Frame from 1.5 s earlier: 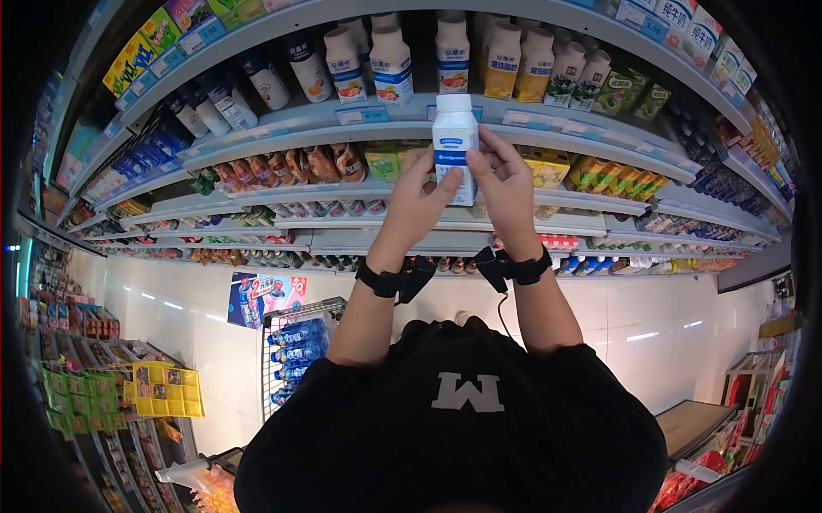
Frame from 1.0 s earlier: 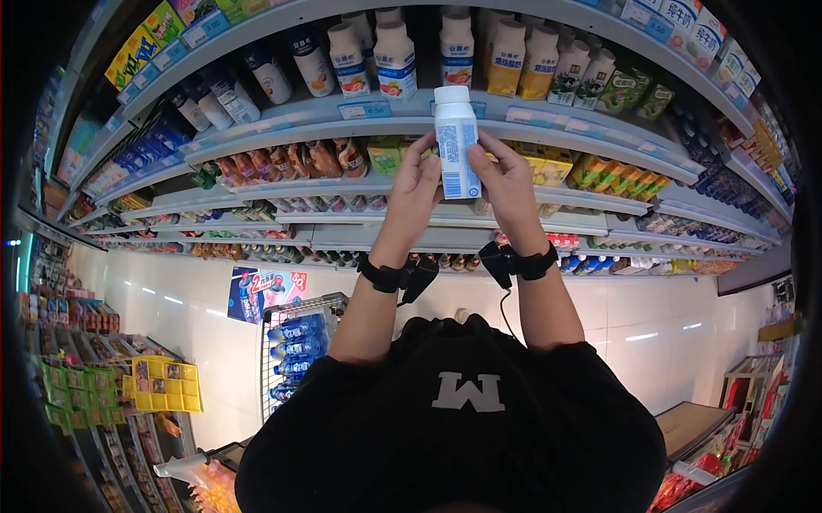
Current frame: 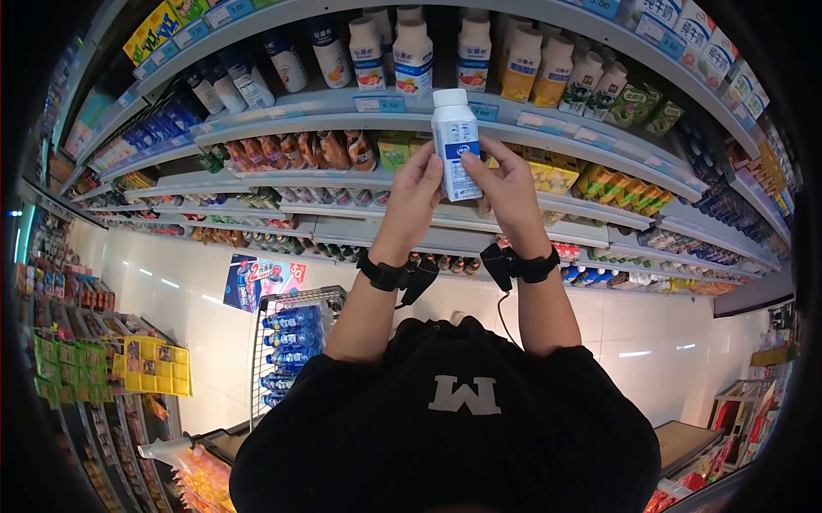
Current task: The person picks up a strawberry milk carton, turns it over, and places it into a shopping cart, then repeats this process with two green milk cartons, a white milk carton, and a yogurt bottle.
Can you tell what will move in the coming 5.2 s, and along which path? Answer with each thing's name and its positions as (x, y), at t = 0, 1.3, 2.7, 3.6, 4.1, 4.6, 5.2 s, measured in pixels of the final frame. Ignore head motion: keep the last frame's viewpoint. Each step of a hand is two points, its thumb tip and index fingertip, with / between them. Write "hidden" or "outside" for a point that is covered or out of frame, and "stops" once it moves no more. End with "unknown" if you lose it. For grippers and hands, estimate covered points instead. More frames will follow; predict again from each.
white strawberry yogurt bottle: (457, 145) (462, 147) (256, 339) (320, 409) (352, 398) stops
left hand: (433, 153)/(449, 139) (455, 162)/(442, 136) (234, 340)/(252, 331) (321, 410)/(315, 408) (357, 397)/(360, 399) (355, 403)/(355, 409) (363, 407)/(371, 412)
right hand: (465, 160)/(470, 140) (470, 161)/(479, 130) (236, 328)/(252, 335) (325, 407)/(320, 402) (352, 401)/(352, 398) (356, 397)/(354, 393) (345, 387)/(346, 382)

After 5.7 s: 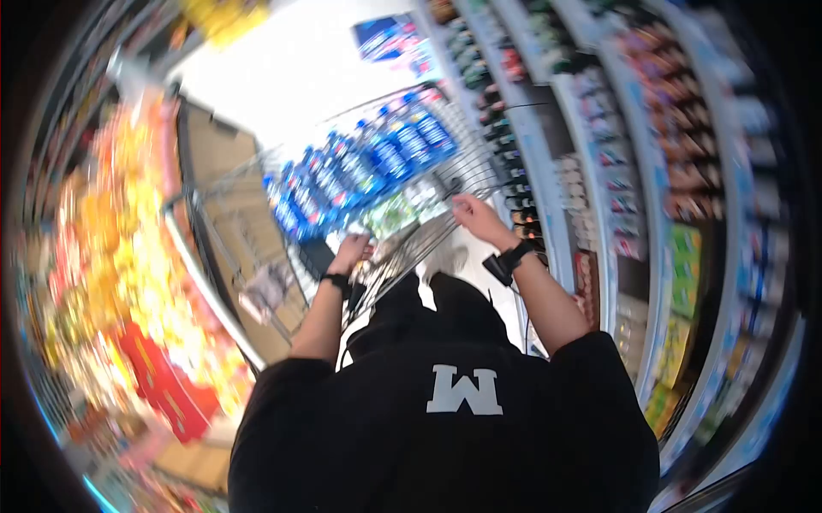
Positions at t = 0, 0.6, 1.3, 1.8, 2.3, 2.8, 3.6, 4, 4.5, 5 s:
white peach yogurt bottle: (763, 282) (763, 282) (763, 282) (763, 285) (766, 326) (731, 321) (732, 333) stops
left hand: (368, 235)/(372, 242) (572, 246)/(569, 243) (746, 299)/(749, 291) (766, 293)/(775, 279) (765, 332)/(781, 324) (734, 341)/(746, 317) (735, 354)/(740, 332) (731, 359)/(737, 336) (728, 353)/(731, 324) (734, 344)/(732, 329)
right hand: (455, 212)/(454, 202) (610, 333)/(610, 324) (710, 353)/(715, 345) (760, 305)/(768, 312) (760, 349)/(775, 356) (737, 353)/(738, 337) (730, 368)/(728, 346) (728, 373)/(725, 353) (728, 370)/(731, 354) (730, 372)/(733, 357)

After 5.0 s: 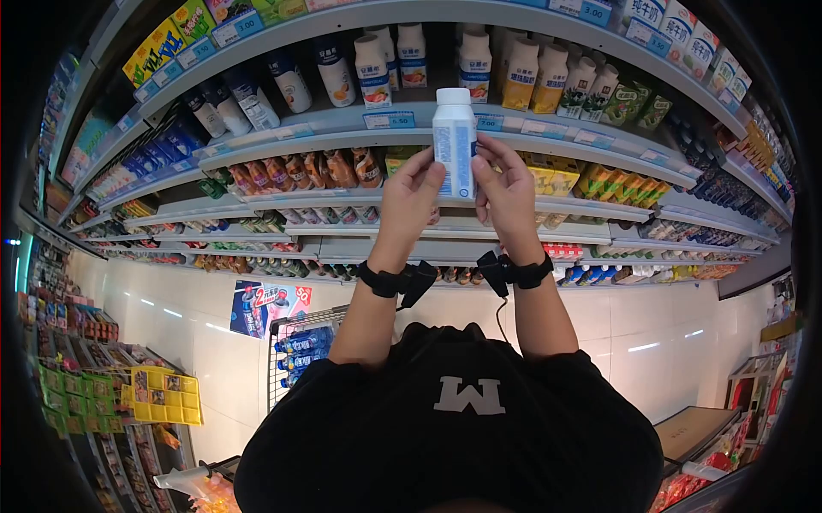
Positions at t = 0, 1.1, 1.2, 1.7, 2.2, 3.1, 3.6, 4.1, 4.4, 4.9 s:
white peach yogurt bottle: (455, 144) (464, 140) (459, 140) (458, 145) (451, 146) (402, 215) (294, 381) (332, 418) (354, 413) (364, 407)
left hand: (437, 162)/(441, 149) (458, 169)/(446, 144) (455, 168)/(443, 143) (452, 172)/(446, 152) (428, 161)/(442, 146) (404, 228)/(386, 210) (294, 390)/(290, 388) (337, 424)/(337, 424) (358, 417)/(356, 416) (370, 408)/(367, 404)
right hand: (478, 159)/(479, 138) (473, 159)/(479, 131) (475, 156)/(481, 126) (477, 158)/(476, 138) (471, 175)/(477, 135) (413, 231)/(406, 196) (297, 388)/(291, 378) (332, 425)/(331, 420) (360, 416)/(358, 410) (369, 411)/(369, 401)

